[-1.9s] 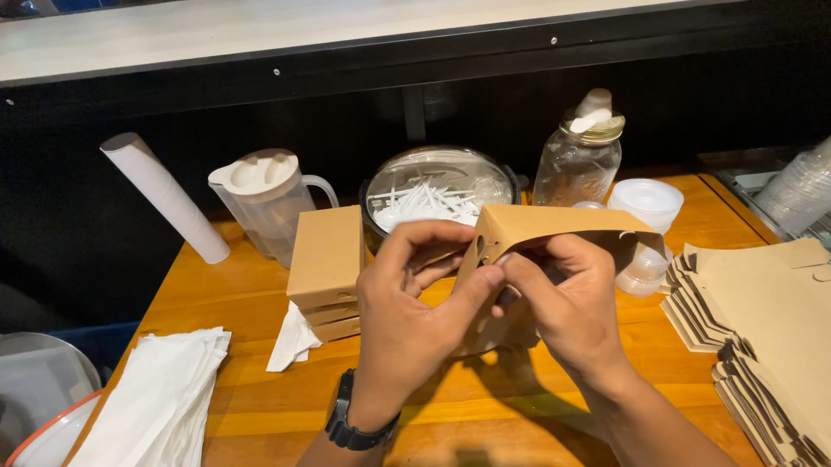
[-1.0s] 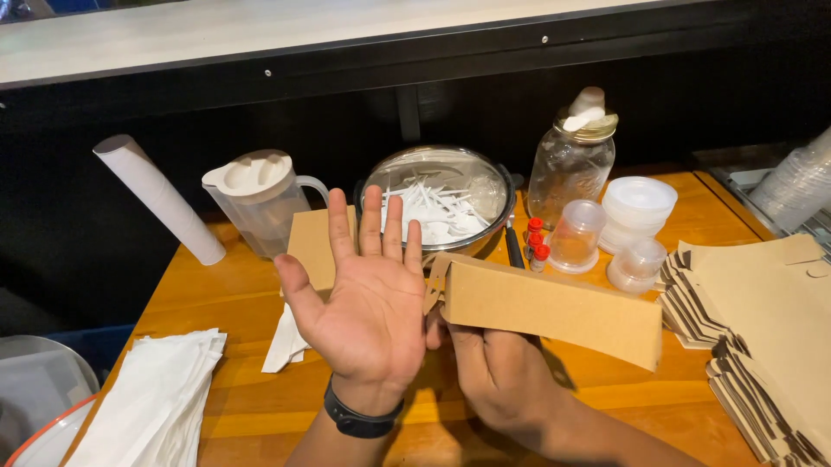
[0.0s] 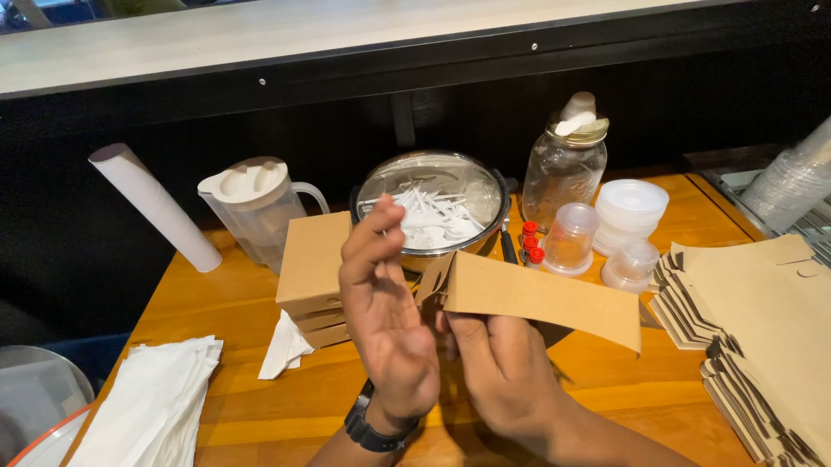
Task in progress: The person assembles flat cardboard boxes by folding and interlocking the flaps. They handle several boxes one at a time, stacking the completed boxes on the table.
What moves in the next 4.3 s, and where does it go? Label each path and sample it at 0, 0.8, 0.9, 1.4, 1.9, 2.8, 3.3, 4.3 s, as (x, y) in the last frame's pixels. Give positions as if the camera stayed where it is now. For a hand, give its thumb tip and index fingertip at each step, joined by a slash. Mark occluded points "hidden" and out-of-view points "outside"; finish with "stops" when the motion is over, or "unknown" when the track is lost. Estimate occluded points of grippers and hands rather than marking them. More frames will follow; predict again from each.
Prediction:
brown cardboard box: (532, 296) (565, 271) (570, 268) (548, 254) (474, 334) (476, 339) (451, 307) (486, 283)
left hand: (427, 321)/(402, 244) (456, 266)/(455, 263) (447, 265)/(451, 267) (468, 272)/(455, 252) (449, 264)/(476, 203) (431, 277)/(478, 247) (401, 214)/(456, 213) (484, 276)/(474, 217)
right hand: (460, 310)/(447, 327) (470, 264)/(480, 343) (489, 258)/(501, 326) (485, 262)/(495, 286) (470, 267)/(447, 274) (476, 289)/(486, 286) (457, 340)/(481, 318) (511, 245)/(539, 300)

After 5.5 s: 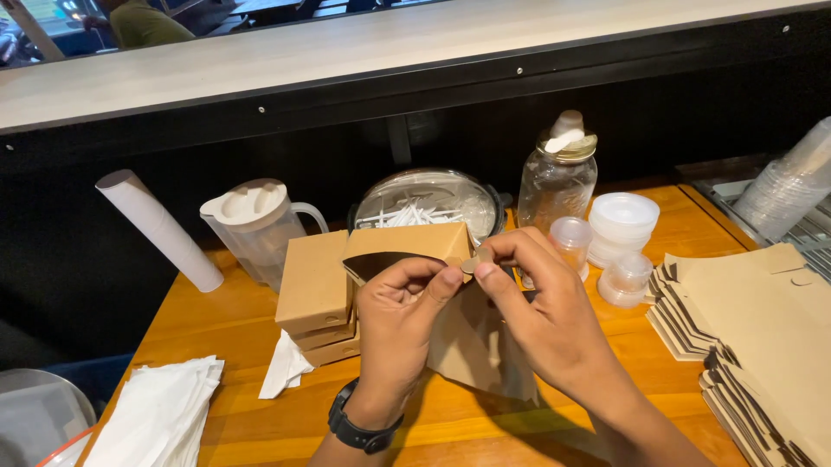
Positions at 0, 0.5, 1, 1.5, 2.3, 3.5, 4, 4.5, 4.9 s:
brown cardboard box: (454, 305) (455, 305) (448, 303) (452, 315) (431, 263) (433, 291) (431, 308) (464, 252) (421, 252)
left hand: (459, 272)/(453, 274) (463, 276)/(454, 272) (449, 273)/(449, 268) (450, 277)/(454, 259) (454, 276)/(444, 266) (435, 271)/(445, 265) (413, 263)/(410, 243) (492, 320)/(469, 262) (468, 281)/(465, 253)
right hand: (483, 266)/(478, 272) (478, 260)/(480, 269) (478, 268)/(474, 269) (471, 276)/(471, 275) (465, 276)/(470, 277) (441, 298)/(459, 286) (479, 342)/(442, 331) (486, 284)/(494, 263) (508, 253)/(493, 252)

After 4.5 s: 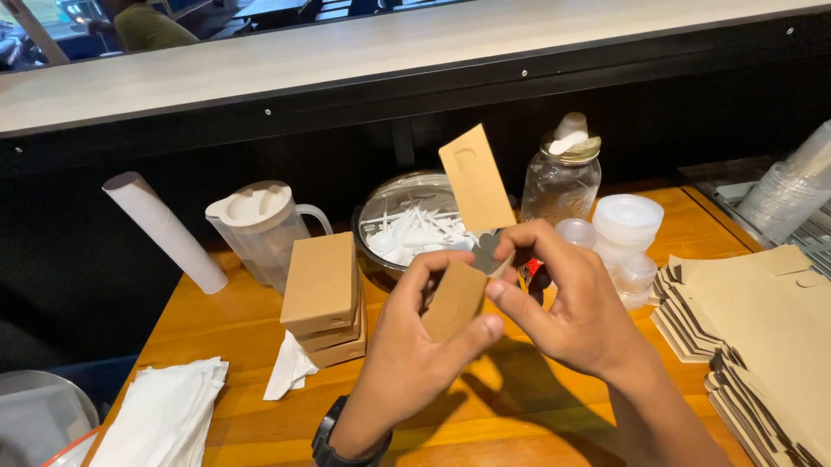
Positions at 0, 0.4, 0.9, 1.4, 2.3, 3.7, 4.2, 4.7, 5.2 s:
brown cardboard box: (470, 253) (426, 253) (398, 279) (422, 267) (416, 275) (411, 275) (434, 276) (451, 281) (433, 268)
left hand: (499, 320)/(474, 263) (473, 282)/(470, 254) (472, 287)/(461, 267) (468, 280)/(447, 262) (447, 271)/(442, 246) (447, 267)/(442, 247) (412, 257)/(417, 231) (491, 319)/(485, 269) (386, 246)/(426, 230)
right hand: (492, 285)/(500, 264) (514, 254)/(499, 253) (490, 271)/(504, 236) (488, 258)/(524, 224) (486, 320)/(498, 318) (473, 276)/(488, 287) (479, 391)/(483, 202) (497, 236)/(517, 186) (477, 323)/(469, 261)

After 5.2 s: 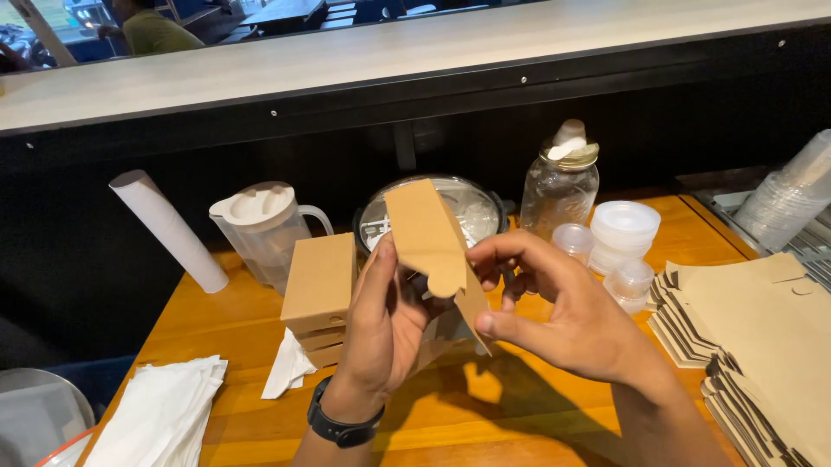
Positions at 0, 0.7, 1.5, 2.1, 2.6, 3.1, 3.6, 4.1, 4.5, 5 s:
brown cardboard box: (435, 266) (502, 265) (481, 304) (477, 318) (464, 306) (463, 300) (442, 268) (436, 262) (444, 254) (443, 281)
left hand: (389, 243)/(428, 229) (471, 286)/(483, 279) (471, 280)/(481, 261) (475, 286)/(472, 269) (467, 278)/(461, 250) (459, 277)/(453, 252) (443, 269)/(424, 270) (444, 270)/(428, 267) (440, 267)/(432, 258) (438, 266)/(425, 255)
right hand: (477, 320)/(470, 260) (512, 244)/(497, 241) (510, 253)/(492, 246) (507, 250)/(527, 230) (485, 271)/(513, 237) (488, 267)/(508, 247) (481, 261)/(499, 275) (482, 261)/(484, 264) (484, 259)/(489, 261) (476, 263)/(478, 262)

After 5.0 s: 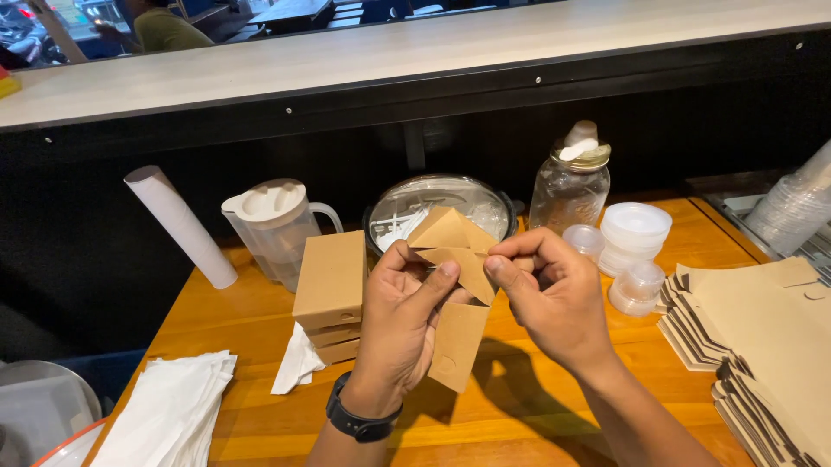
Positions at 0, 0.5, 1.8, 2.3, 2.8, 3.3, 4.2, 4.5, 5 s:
brown cardboard box: (457, 279) (473, 223) (487, 233) (491, 243) (508, 261) (324, 240) (318, 257) stops
flat brown cardboard box blank: (775, 345) (775, 345) (775, 345) (775, 345) (775, 345) (775, 345) (775, 345) outside (809, 377)
left hand: (453, 263)/(439, 252) (519, 347)/(479, 296) (444, 255)/(447, 207) (454, 269)/(446, 219) (482, 323)/(457, 221) (350, 247)/(302, 233) (396, 291)/(385, 281) (505, 363)/(515, 368) (572, 426)/(551, 423)
right hand: (491, 261)/(493, 260) (544, 232)/(528, 180) (523, 240)/(541, 166) (521, 249)/(535, 178) (576, 308)/(505, 219) (518, 424)/(522, 376) (799, 402)/(790, 384) (747, 358)/(754, 366) outside

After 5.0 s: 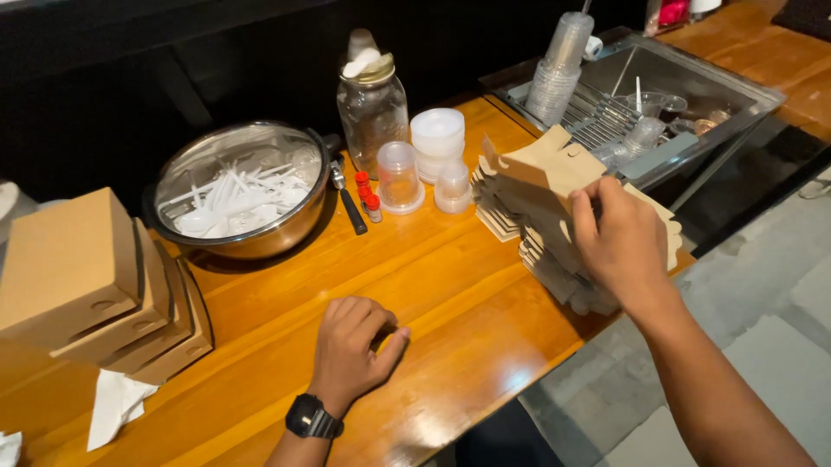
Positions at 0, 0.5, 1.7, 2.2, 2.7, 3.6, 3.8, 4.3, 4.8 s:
flat brown cardboard box blank: (558, 214) (356, 330) (342, 250) (318, 244) (274, 242) (232, 204) (238, 209) (234, 199) (277, 227)
left hand: (407, 327)/(391, 333) (288, 297)/(275, 244) (245, 220)/(253, 213) (217, 223)/(222, 212) (183, 231)/(188, 235) (105, 253)/(113, 246) (102, 252)/(103, 243) (75, 251)/(74, 246) (198, 242)/(237, 242)
right hand: (578, 197)/(588, 210) (355, 262)/(338, 277) unknown

